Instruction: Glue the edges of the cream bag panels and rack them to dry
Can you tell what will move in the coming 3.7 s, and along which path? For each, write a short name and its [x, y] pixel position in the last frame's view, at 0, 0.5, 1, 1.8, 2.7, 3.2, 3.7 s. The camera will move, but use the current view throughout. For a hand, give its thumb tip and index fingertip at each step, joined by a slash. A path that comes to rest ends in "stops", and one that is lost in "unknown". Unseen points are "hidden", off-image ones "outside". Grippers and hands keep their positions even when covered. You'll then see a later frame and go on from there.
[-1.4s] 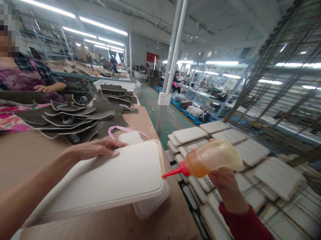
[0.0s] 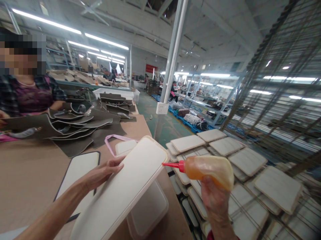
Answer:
glue squeeze bottle with red nozzle: [207, 170] [201, 169] [197, 164] [186, 176] [174, 192] [183, 168] hidden
cream rounded bag panel: [123, 190] [126, 192] [126, 192] [125, 195] [128, 173] stops
left hand: [126, 166]/[136, 157] [128, 166]/[136, 158] [128, 165]/[135, 156] [128, 161]/[133, 156] [127, 150]/[127, 149] stops
right hand: [202, 174]/[212, 166] [197, 173]/[203, 165] [195, 166]/[200, 160] [186, 178]/[188, 170] [175, 200]/[178, 183] [180, 172]/[187, 161] unknown

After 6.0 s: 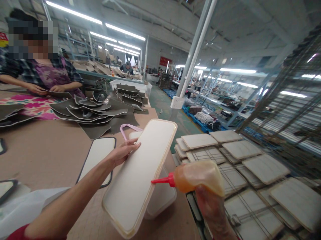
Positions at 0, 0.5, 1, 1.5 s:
glue squeeze bottle with red nozzle: [198, 177] [203, 157] [192, 166] [193, 154]
cream rounded bag panel: [141, 173] [143, 167] [144, 166] [149, 172]
left hand: [145, 145]/[145, 139] [144, 143]/[144, 138] [145, 143]/[144, 142] [149, 155]/[153, 147]
right hand: [193, 185]/[199, 172] [201, 160]/[208, 152] [189, 171]/[194, 160] [193, 155]/[199, 148]

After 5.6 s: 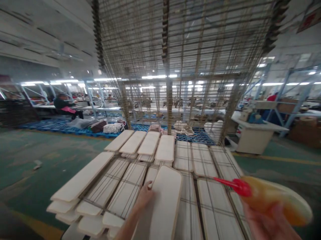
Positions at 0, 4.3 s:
glue squeeze bottle with red nozzle: [271, 199] [111, 234]
right hand: [271, 195]/[267, 189] [114, 225]/[109, 227]

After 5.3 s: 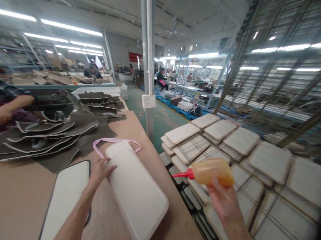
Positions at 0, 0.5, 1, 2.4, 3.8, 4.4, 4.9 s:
glue squeeze bottle with red nozzle: [211, 173] [232, 182] hidden [267, 188] [271, 194] [264, 198] [266, 203]
cream rounded bag panel: [136, 190] [139, 190] [158, 213] outside outside outside [112, 239]
left hand: [117, 164]/[112, 160] [116, 161]/[111, 152] [154, 182]/[151, 171] outside [176, 208]/[165, 214] [166, 192]/[164, 196] [160, 181]/[160, 185]
right hand: [212, 173]/[214, 162] [228, 187]/[234, 166] unknown

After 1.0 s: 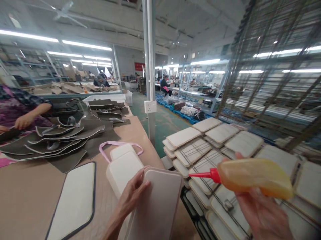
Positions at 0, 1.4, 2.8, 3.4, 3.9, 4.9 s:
glue squeeze bottle with red nozzle: hidden [236, 174] [241, 180] [237, 185] [239, 189] [236, 177]
cream rounded bag panel: [154, 210] outside outside [108, 236] [111, 226] [127, 215]
left hand: [150, 180]/[149, 171] outside/[163, 235] [164, 196]/[157, 203] [158, 184]/[157, 189] [153, 176]/[154, 180] unknown

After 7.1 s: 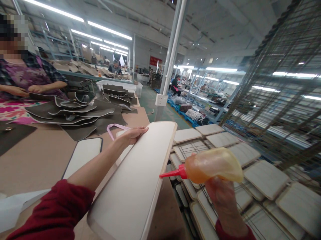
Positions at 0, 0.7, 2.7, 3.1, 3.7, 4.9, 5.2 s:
glue squeeze bottle with red nozzle: [212, 166] [209, 171] [203, 176] [199, 160] [171, 166] [213, 148] [211, 144]
cream rounded bag panel: [138, 180] [141, 170] hidden [139, 141] hidden [124, 168] hidden
right hand: [212, 174]/[208, 160] [211, 179]/[205, 160] [198, 181]/[208, 171] [202, 164]/[198, 158] [179, 168]/[173, 168] [215, 151]/[214, 145] [212, 150]/[214, 142]

